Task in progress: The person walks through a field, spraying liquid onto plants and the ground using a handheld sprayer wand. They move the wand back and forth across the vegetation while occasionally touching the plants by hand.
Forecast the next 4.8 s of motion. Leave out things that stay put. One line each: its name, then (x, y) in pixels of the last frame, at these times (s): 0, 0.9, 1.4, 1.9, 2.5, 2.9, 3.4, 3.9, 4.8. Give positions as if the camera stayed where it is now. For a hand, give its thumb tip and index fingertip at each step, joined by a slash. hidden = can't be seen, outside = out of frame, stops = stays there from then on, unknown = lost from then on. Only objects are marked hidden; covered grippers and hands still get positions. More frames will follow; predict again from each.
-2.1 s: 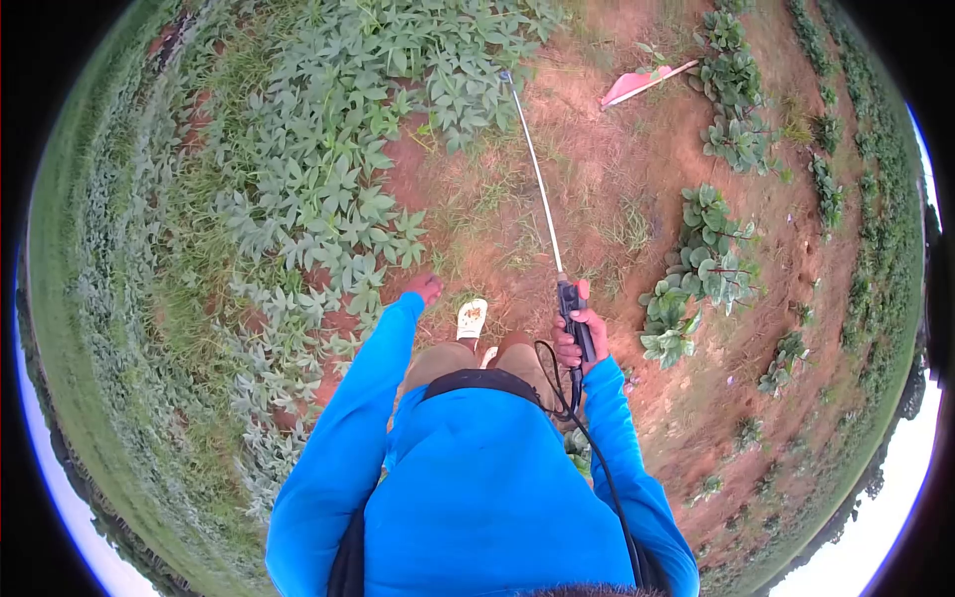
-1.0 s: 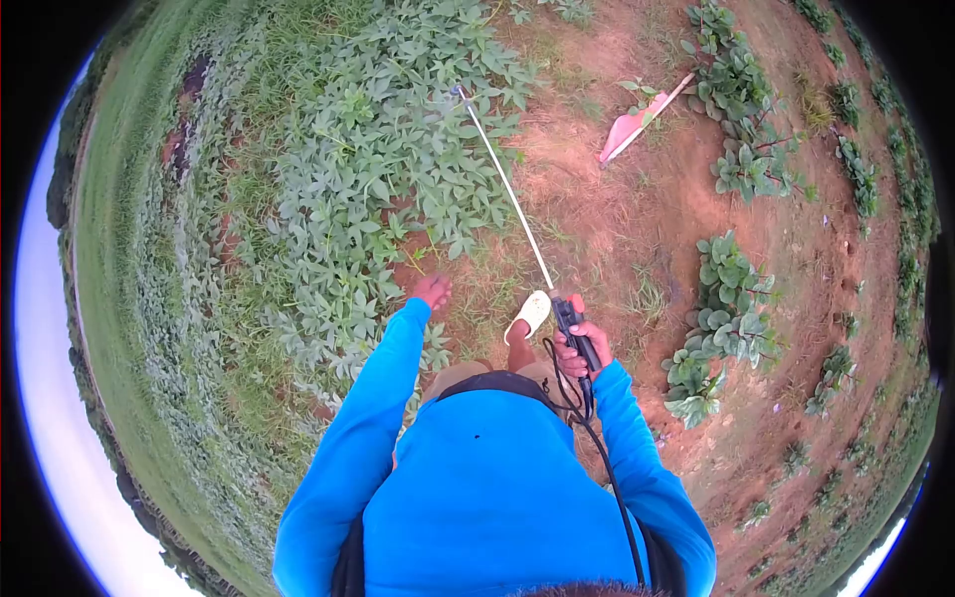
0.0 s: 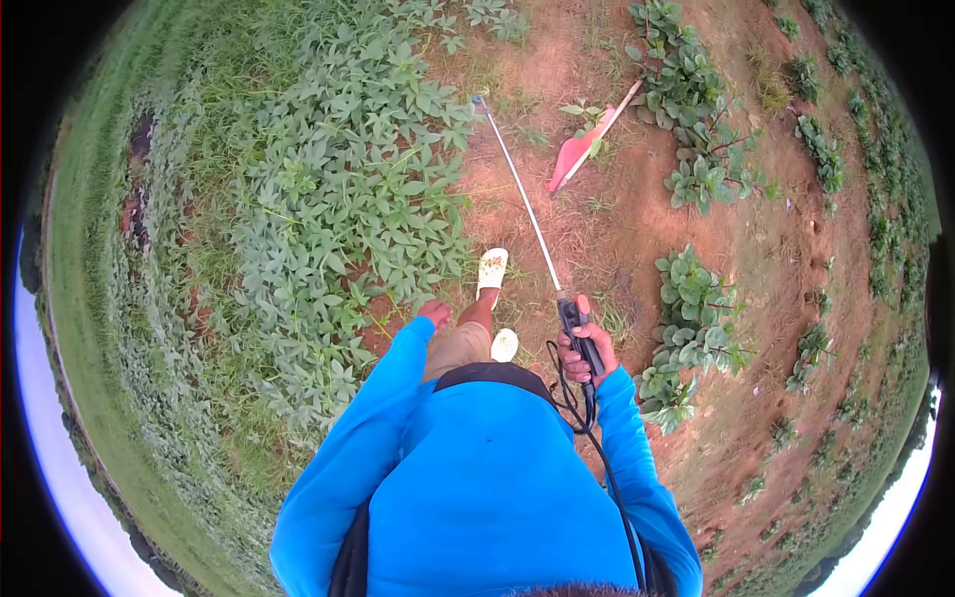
metal sprayer wand with black handle: (546, 255) (579, 118) (413, 170) (410, 37) (521, 22) outside (626, 5) outside outside
left hand: (450, 308)/(451, 312) (439, 225)/(437, 238) (453, 234)/(450, 240) (438, 140)/(437, 152) (443, 112)/(442, 123) (469, 52)/(467, 61) (480, 33)/(478, 39) (442, 30)/(441, 38) outside/(467, 6)
right hand: (579, 330)/(572, 344) (600, 183)/(604, 199) (553, 137)/(555, 150) (473, 49)/(478, 58) (607, 49)/(609, 59) (614, 16)/(609, 28) (645, 20)/(636, 24) outside outside

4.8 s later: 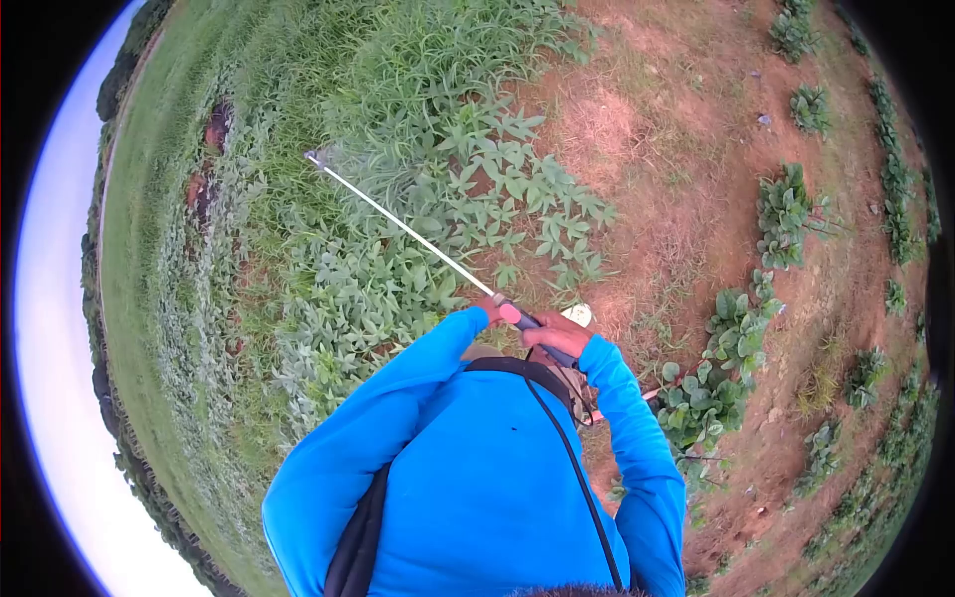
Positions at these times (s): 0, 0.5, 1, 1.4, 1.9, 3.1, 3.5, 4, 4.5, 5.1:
metal sprayer wand with black handle: (457, 267) (541, 225) (686, 292) (743, 253) (643, 174) (661, 133) (713, 154) (590, 22) (622, 11) (747, 81)
left hand: (508, 307)/(506, 312) (499, 281)/(499, 286) (535, 250)/(533, 256) (543, 213)/(544, 218) (505, 236)/(502, 241) (515, 246)/(512, 253) (528, 221)/(524, 229) (511, 186)/(510, 194) (518, 166)/(515, 175) (588, 112)/(586, 118)
right hand: (527, 339)/(535, 343) (590, 327)/(586, 334) (692, 376)/(684, 386) (735, 295)/(723, 304) (657, 229)/(654, 245) (659, 166)/(655, 181) (702, 164)/(696, 177) (610, 48)/(605, 59) (627, 29)/(626, 42) (736, 86)/(731, 97)

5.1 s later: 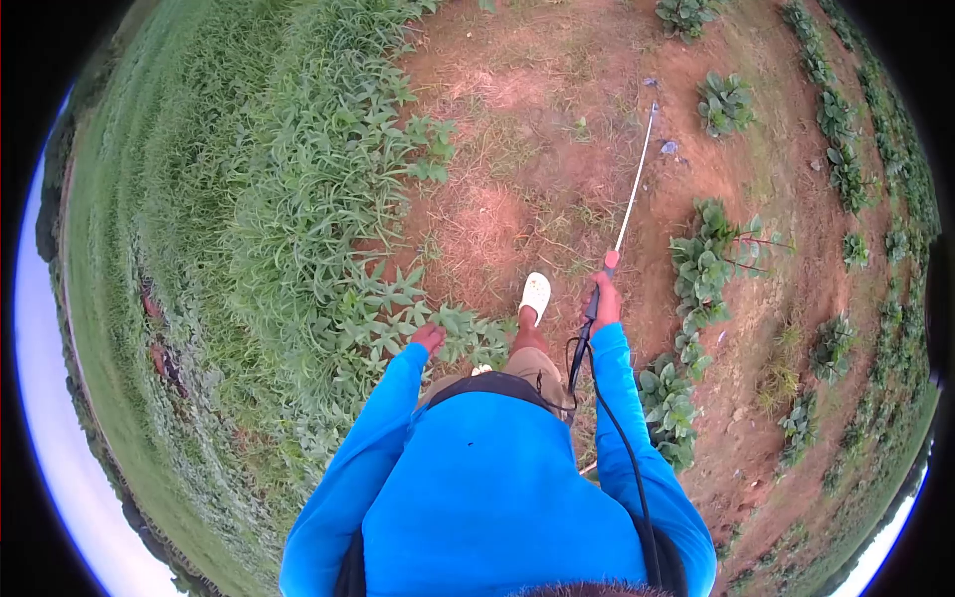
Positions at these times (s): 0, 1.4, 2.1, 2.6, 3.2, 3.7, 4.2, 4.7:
metal sprayer wand with black handle: (618, 246) (498, 73) (556, 16) outside outside outside outside outside
left hand: (443, 332)/(445, 335) (438, 237)/(441, 247) (432, 142)/(435, 149) (439, 138)/(441, 148) (486, 23)/(488, 32) (482, 36)/(482, 45) outside outside
right hand: (598, 273)/(594, 284) (501, 98)/(508, 115) (556, 34)/(554, 47) outside outside outside outside outside

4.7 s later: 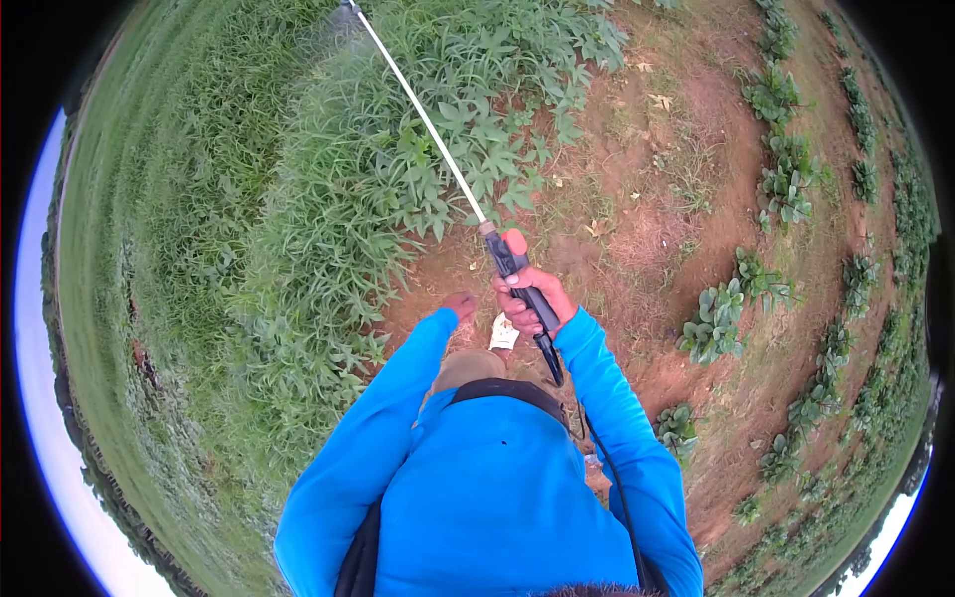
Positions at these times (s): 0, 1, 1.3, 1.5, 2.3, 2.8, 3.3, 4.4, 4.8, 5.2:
metal sprayer wand with black handle: (469, 197) (690, 260) (684, 158) (653, 98) (718, 129) (769, 187) (760, 93) (707, 8) (753, 37) outside
left hand: (475, 302)/(475, 306) (490, 291)/(486, 293) (517, 251)/(510, 256) (545, 212)/(540, 220) (550, 187)/(543, 195) (602, 154)/(598, 160) (617, 97)/(614, 103) (616, 74)/(612, 78) (647, 41)/(642, 47) (676, 7)/(670, 11)
right hand: (514, 280)/(511, 290) (682, 289)/(673, 304) (698, 206)/(687, 218) (678, 156)/(673, 168) (722, 166)/(721, 179) (762, 213)/(756, 223) (764, 115)/(760, 123) (727, 33)/(730, 41) (750, 42)/(746, 48) (744, 7)/(743, 13)

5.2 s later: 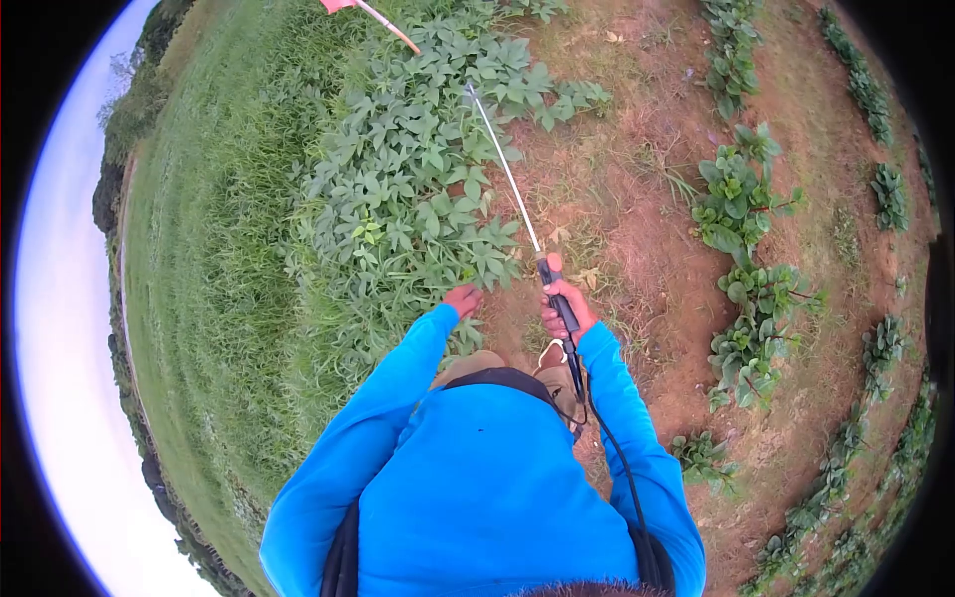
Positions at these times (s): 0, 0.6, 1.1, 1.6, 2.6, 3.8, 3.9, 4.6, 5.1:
metal sprayer wand with black handle: (533, 236) (534, 183) (647, 114) (547, 30) (654, 3) outside outside outside outside
left hand: (480, 296)/(478, 302) (477, 283)/(475, 293) (526, 194)/(527, 201) (510, 151)/(511, 157) (538, 54)/(539, 62) (545, 22)/(547, 27) (554, 15)/(555, 20) outside outside
right hand: (549, 288)/(550, 302) (549, 245)/(556, 257) (640, 146)/(642, 163) (580, 51)/(573, 63) (651, 13)/(649, 23) outside outside outside outside

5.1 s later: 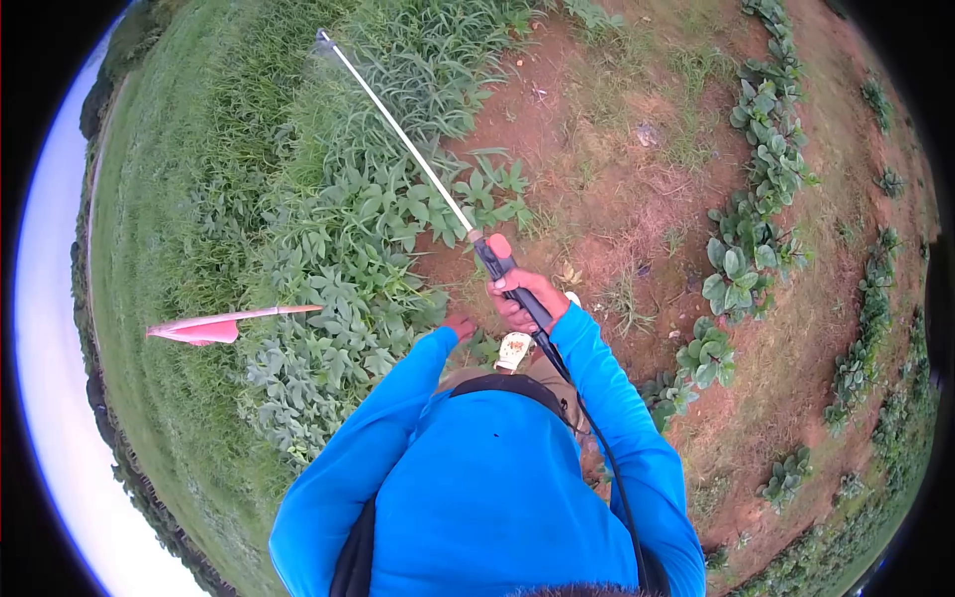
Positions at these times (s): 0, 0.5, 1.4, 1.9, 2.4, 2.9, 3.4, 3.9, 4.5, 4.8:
metal sprayer wand with black handle: (454, 206) (580, 196) (681, 125) outside (604, 4) (705, 63) (598, 28) outside outside (692, 20)
left hand: (475, 324)/(474, 328) (506, 275)/(504, 279) (545, 184)/(543, 194) (544, 150)/(541, 156) (537, 145)/(529, 155) (555, 111)/(552, 121) (570, 120)/(568, 129) (550, 97)/(547, 104) (535, 126)/(534, 135) (565, 114)/(563, 122)
right hand: (504, 283)/(502, 294) (606, 286)/(610, 299) (704, 179)/(696, 190) (597, 32)/(597, 42) (655, 41)/(654, 52) (714, 84)/(711, 93) (724, 63)/(720, 70) outside outside/(676, 3) (717, 47)/(713, 56)

